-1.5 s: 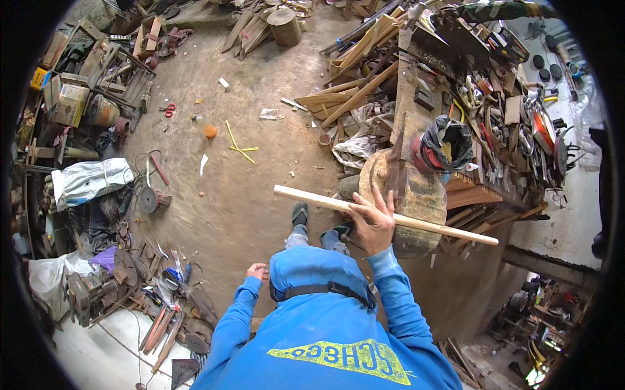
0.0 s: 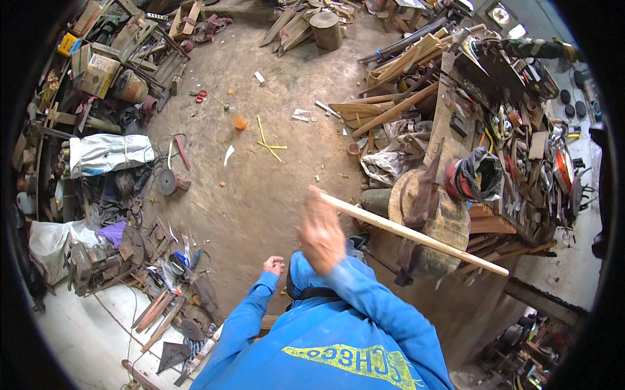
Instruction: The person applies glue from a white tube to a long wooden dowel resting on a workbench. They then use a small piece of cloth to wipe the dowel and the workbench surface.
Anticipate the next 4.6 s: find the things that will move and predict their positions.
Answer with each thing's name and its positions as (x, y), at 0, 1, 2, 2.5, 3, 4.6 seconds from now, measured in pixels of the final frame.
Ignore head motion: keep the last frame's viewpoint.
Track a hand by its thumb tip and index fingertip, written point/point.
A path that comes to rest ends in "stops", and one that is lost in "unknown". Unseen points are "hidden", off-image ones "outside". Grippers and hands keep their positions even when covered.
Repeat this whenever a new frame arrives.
small white glue bottle: hidden hidden (472, 169) (472, 169) (472, 169) (499, 172)
left hand: (279, 264)/(281, 258) (426, 270)/(448, 253) (264, 266)/(264, 261) (279, 252)/(278, 245) (276, 257)/(277, 251) (264, 235)/(257, 224)
right hand: (303, 230)/(307, 195) (472, 186)/(473, 179) (423, 246)/(427, 242) (489, 270)/(494, 265) (482, 269)/(484, 266) (496, 169)/(496, 165)

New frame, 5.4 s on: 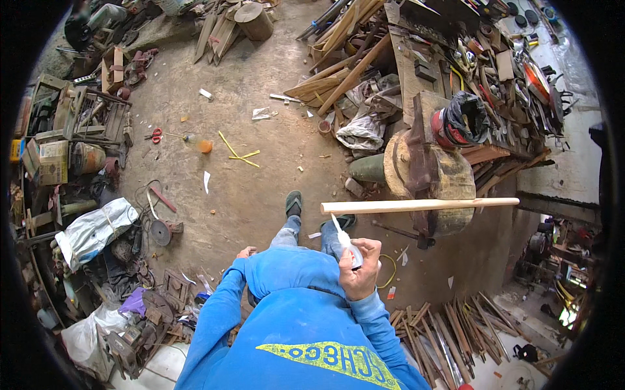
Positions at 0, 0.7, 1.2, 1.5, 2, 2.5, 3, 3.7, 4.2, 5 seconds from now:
small white glue bottle: (349, 249) (344, 247) (362, 245) (382, 245) (410, 238) (435, 234) (449, 238) (439, 235) (460, 229) (477, 226)
left hand: (257, 252)/(255, 247) (250, 248)/(250, 243) (251, 249)/(250, 244) (251, 247)/(252, 243) (251, 248)/(252, 244) (254, 246)/(254, 244) (253, 242)/(254, 240) (259, 241)/(259, 240) (257, 241)/(259, 240) (264, 241)/(265, 238)
right hand: (344, 250)/(356, 238) (338, 252)/(353, 245) (353, 249)/(368, 243) (372, 248)/(387, 243) (403, 240)/(414, 238) (429, 233)/(437, 234) (441, 238)/(451, 235) (428, 235)/(436, 231) (450, 229)/(456, 227) (468, 225)/(474, 224)

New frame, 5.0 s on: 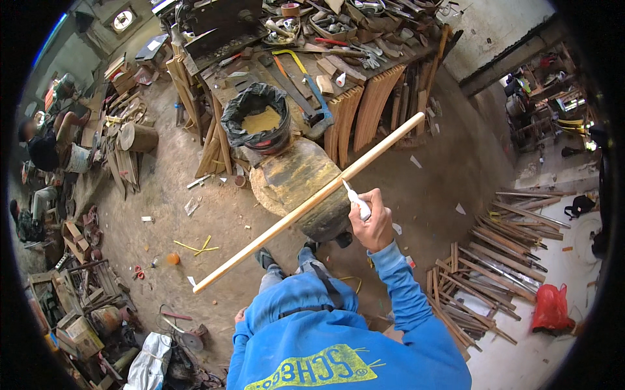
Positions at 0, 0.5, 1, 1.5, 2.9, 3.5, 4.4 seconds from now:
small white glue bottle: (357, 203) (380, 183) (403, 162) (421, 145) (410, 163) (281, 92) (264, 115)
right hand: (354, 205)/(363, 197) (379, 182)/(387, 176) (402, 159)/(410, 155) (419, 142)/(427, 139) (407, 164)/(412, 160) (273, 98)/(289, 94) (415, 195)/(401, 189)

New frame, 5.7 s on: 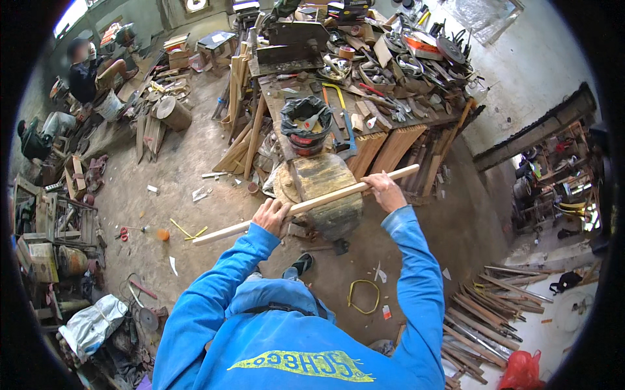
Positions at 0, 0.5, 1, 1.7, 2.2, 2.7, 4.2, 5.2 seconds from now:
left hand: (288, 215)/(290, 205) (286, 220)/(288, 207) (283, 222)/(288, 207) (243, 239)/(240, 226) (176, 264)/(176, 260) (239, 314)/(238, 311) (246, 327)/(246, 324) (243, 319)/(242, 316)
right hand: (374, 189)/(367, 180) (324, 272)/(318, 277) (329, 254)/(327, 249) (297, 276)/(291, 272) (312, 134)/(311, 131) (313, 124)/(313, 121) (243, 234)/(238, 228) (290, 217)/(290, 212)

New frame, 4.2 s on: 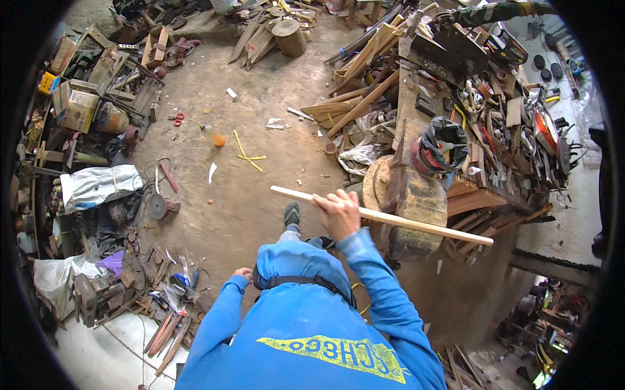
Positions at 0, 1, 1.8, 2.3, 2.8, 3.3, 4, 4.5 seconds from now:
left hand: (250, 271)/(251, 269) (251, 263)/(252, 259) (256, 266)/(256, 261) (250, 255)/(251, 250) (249, 259)/(250, 254) (244, 223)/(248, 217) (310, 214)/(311, 191) (257, 280)/(252, 276)
right hand: (324, 207)/(322, 199) (376, 219)/(377, 214) (282, 222)/(279, 192) (271, 230)/(263, 204) (324, 235)/(346, 209) (404, 235)/(429, 224) (423, 141)/(426, 137) (472, 223)/(468, 223)

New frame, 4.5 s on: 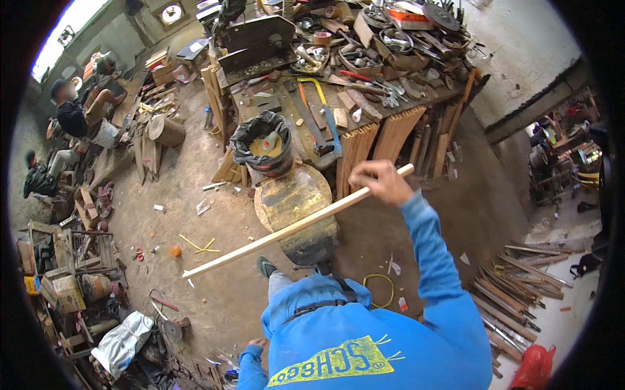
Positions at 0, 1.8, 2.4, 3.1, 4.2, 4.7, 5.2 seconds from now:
left hand: (265, 339)/(262, 338) (279, 322)/(281, 323) (270, 317)/(270, 312) (266, 277)/(265, 265) (204, 289)/(182, 289) (272, 327)/(272, 330) (265, 317)/(268, 321)
right hand: (351, 179)/(351, 180) (372, 193)/(371, 188) (367, 213)/(372, 189) (304, 240)/(308, 215) (275, 141)/(274, 135) (330, 131)/(334, 126) (388, 185)/(386, 180)

